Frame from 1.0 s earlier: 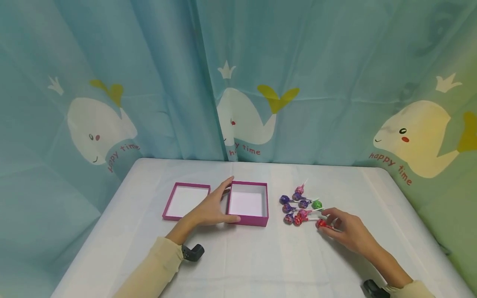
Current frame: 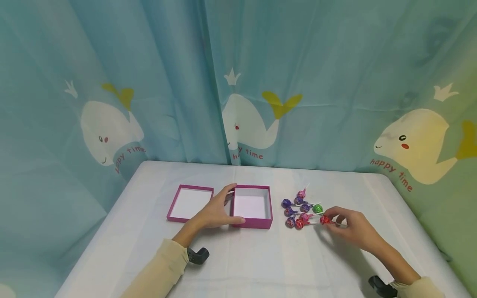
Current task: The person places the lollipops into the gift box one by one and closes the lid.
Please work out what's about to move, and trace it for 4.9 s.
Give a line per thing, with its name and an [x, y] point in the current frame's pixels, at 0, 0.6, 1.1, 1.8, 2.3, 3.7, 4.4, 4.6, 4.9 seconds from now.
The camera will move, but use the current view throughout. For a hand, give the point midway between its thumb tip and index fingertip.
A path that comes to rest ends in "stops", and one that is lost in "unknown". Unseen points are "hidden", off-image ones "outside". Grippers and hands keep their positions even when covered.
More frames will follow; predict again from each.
red lollipop: [325, 219] [304, 195] [282, 185] [250, 193] [242, 202] [241, 211] stops
right hand: [325, 223] [305, 199] [281, 189] [249, 195] [242, 205] [241, 211] [266, 195] [284, 192] [301, 196]

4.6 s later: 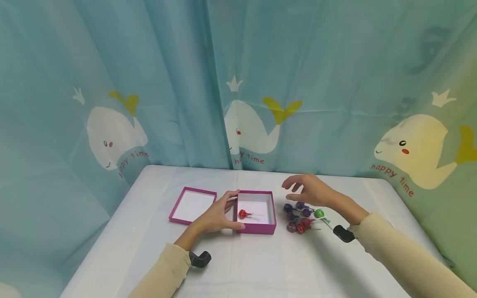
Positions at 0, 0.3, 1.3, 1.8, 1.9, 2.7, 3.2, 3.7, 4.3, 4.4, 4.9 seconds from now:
green lollipop: [319, 214] [319, 214] [319, 213] [319, 213] [319, 213] [313, 196] [287, 183] [262, 188] [248, 202] [247, 204] [244, 207]
right hand: [285, 195] [302, 200] [320, 216] [320, 216] [319, 216] [313, 199] [288, 186] [262, 191] [249, 204] [248, 206] [244, 208]

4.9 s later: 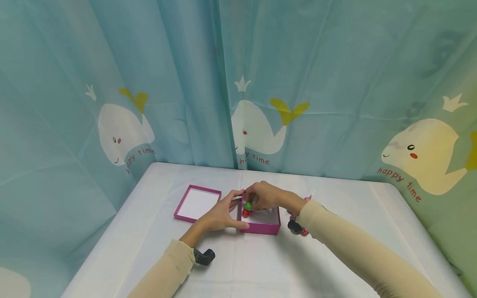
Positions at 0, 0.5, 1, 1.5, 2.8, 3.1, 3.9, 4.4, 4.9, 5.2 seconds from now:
pink lollipop: [307, 199] [307, 199] [307, 199] [307, 199] [307, 199] [307, 199] [310, 201] [310, 201] [295, 185] [280, 183]
right hand: [249, 208] [250, 208] [248, 212] [249, 210] [301, 199] [306, 202] [311, 204] [311, 203] [295, 188] [279, 185]

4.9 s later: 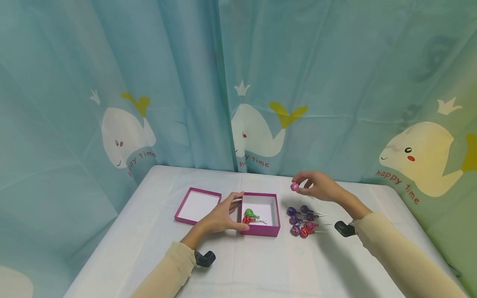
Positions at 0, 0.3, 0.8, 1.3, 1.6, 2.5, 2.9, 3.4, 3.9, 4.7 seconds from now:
pink lollipop: [294, 186] [279, 184] [255, 197] [249, 208] [246, 211] [245, 212] stops
right hand: [294, 190] [279, 187] [255, 200] [249, 210] [247, 212] [247, 213] [249, 209] [265, 194] [290, 192] [303, 206]

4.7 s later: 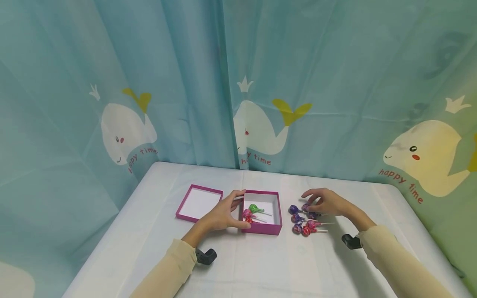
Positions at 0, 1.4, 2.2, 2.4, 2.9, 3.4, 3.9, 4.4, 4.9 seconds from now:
purple lollipop: [306, 208] [298, 194] [262, 190] [256, 195] [251, 204] [250, 209] [250, 213] stops
right hand: [305, 205] [298, 196] [262, 193] [256, 197] [251, 207] [250, 209] [251, 214] stops

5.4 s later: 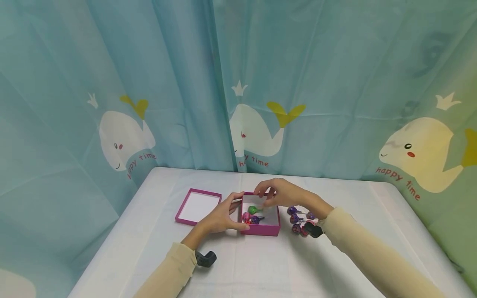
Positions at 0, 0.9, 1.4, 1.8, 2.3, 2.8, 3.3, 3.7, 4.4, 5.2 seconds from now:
purple lollipop: [310, 216] [310, 216] [310, 214] [310, 213] [308, 209] [299, 191] [280, 185] [261, 188] [249, 204] [246, 208]
right hand: [258, 201] [306, 205] [310, 214] [311, 215] [310, 211] [299, 194] [280, 188] [261, 191] [249, 206] [246, 209]

